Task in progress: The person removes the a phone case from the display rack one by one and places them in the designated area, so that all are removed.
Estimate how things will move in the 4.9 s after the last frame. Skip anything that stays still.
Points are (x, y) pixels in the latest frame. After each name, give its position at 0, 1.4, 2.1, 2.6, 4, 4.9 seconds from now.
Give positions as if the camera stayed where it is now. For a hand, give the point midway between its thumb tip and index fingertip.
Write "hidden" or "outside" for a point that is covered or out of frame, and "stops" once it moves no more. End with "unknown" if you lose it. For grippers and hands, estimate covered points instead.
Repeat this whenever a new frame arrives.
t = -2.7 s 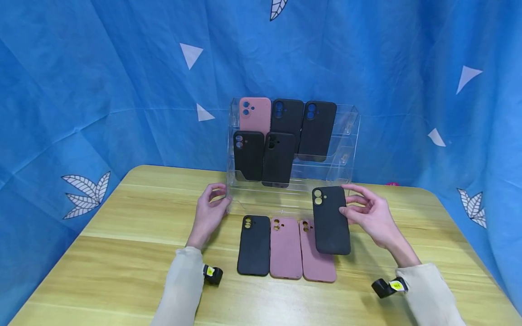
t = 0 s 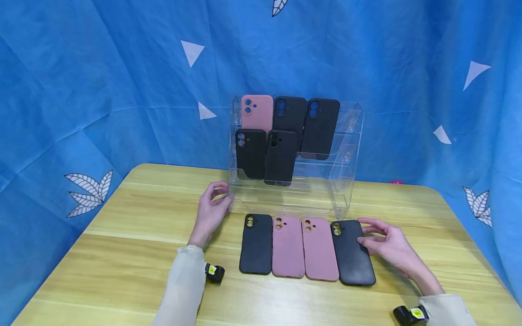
right hand: (358, 228) (362, 207) (349, 189) (336, 175) (304, 149) (296, 142)

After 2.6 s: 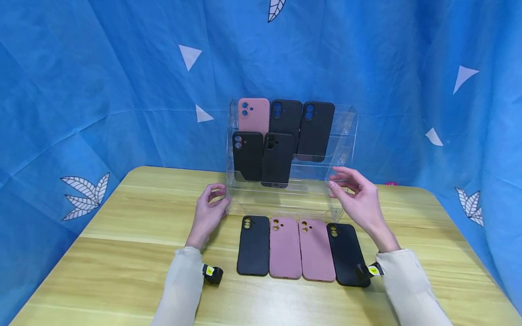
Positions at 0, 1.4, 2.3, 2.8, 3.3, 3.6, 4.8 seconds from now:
black phone case: (278, 160) (278, 160) (278, 160) (278, 160) (280, 160) (282, 158) (297, 161)
right hand: (331, 177) (300, 151) (292, 144) (294, 148) (297, 148) (298, 147) (317, 149)

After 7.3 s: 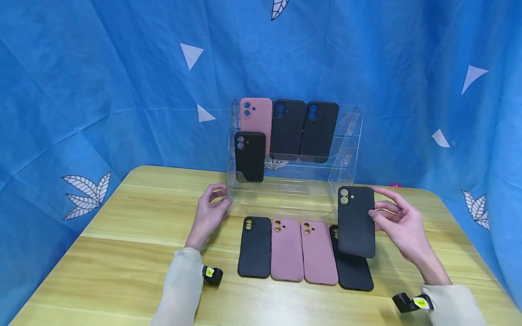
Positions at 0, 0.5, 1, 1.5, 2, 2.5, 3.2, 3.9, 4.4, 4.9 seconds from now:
black phone case: (356, 222) (371, 235) (382, 245) (386, 258) (384, 260) (383, 259) (381, 261) (384, 255) stops
right hand: (371, 200) (384, 211) (395, 219) (391, 229) (390, 234) (388, 237) (388, 236) (377, 217) (364, 205) (344, 194)

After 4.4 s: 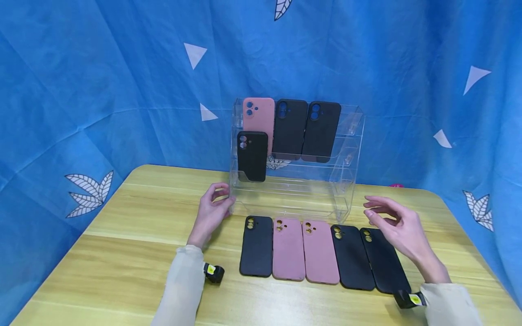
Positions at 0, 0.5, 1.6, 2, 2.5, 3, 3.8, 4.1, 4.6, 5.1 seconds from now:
black phone case: (252, 157) (252, 157) (252, 157) (252, 157) (252, 157) (252, 157) (252, 157) (253, 157) (258, 152) (268, 151)
right hand: (365, 205) (345, 194) (299, 161) (289, 154) (278, 148) (269, 143) (266, 145) (268, 144) (275, 139) (287, 136)

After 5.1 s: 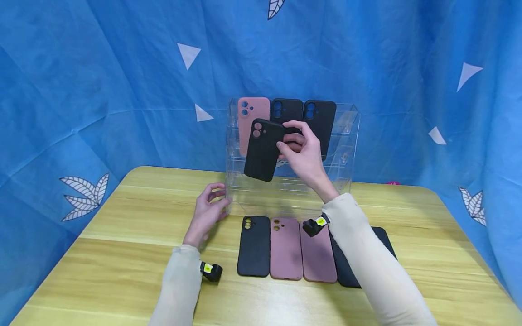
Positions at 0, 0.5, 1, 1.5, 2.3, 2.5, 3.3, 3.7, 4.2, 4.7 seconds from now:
black phone case: (264, 150) (279, 167) (290, 177) (303, 185) (332, 200) (338, 204) (359, 216) (374, 221) (395, 229) (410, 241)
right hand: (282, 135) (293, 145) (304, 154) (318, 162) (344, 176) (349, 180) (368, 190) (383, 193) (402, 200) (413, 210)

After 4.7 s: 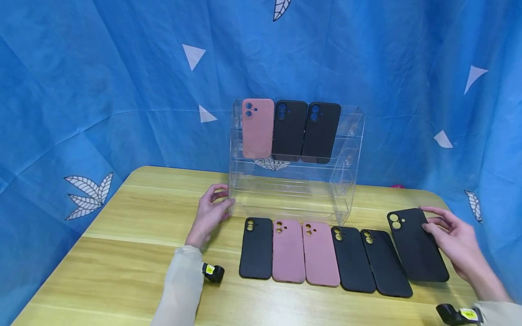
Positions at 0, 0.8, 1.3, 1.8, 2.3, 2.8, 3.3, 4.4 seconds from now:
black phone case: (418, 244) (423, 261) (421, 264) (421, 265) (425, 260) stops
left hand: (234, 194) (234, 193) (234, 193) (234, 193) (234, 194) (233, 190) (228, 159) (247, 117)
right hand: (418, 214) (417, 230) (419, 233) (418, 235) (410, 224) (383, 202) (362, 180) (352, 170)

